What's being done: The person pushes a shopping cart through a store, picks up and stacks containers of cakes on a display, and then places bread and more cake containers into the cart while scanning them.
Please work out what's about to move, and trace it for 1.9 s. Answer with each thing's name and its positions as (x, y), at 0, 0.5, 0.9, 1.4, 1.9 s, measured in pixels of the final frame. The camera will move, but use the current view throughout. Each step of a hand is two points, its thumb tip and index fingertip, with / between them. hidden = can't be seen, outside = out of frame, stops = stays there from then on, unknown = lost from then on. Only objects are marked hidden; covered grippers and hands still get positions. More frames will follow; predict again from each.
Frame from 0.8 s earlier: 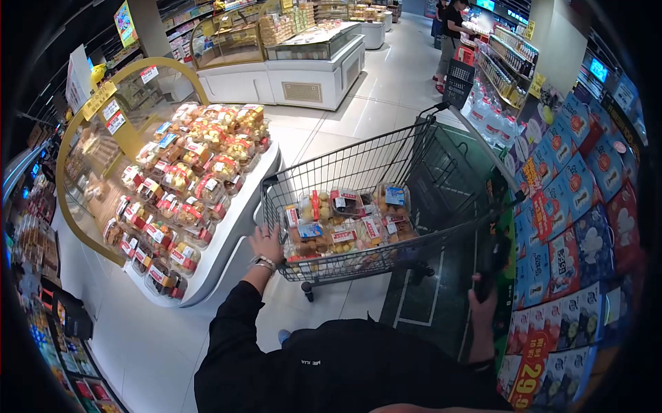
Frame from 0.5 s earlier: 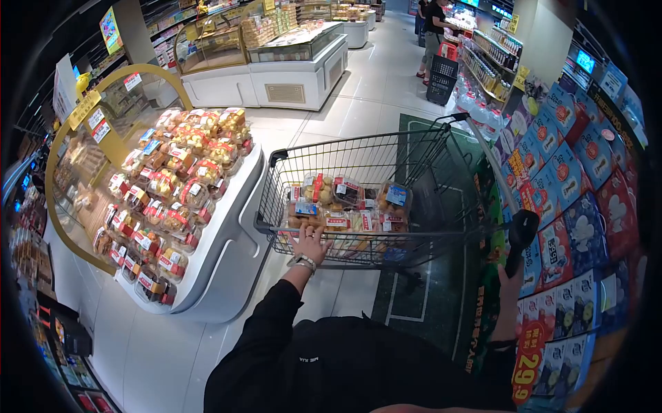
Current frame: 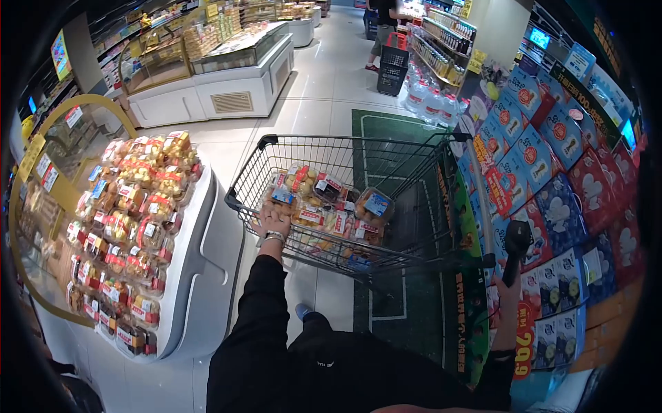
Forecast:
black wire shopping cart: (346, 209) (331, 174) (313, 137) (323, 87) (310, 68)
black handheld barcode scanner: (515, 246) (456, 215) (386, 169) (354, 87) (338, 80)
left hand: (287, 217)/(273, 211) (266, 177)/(259, 172) (283, 152)/(272, 145) (332, 141)/(317, 136) (292, 104)/(287, 103)
right hand: (496, 280)/(506, 261) (443, 254)/(448, 235) (381, 195)/(387, 182) (364, 108)/(361, 106) (357, 90)/(349, 82)

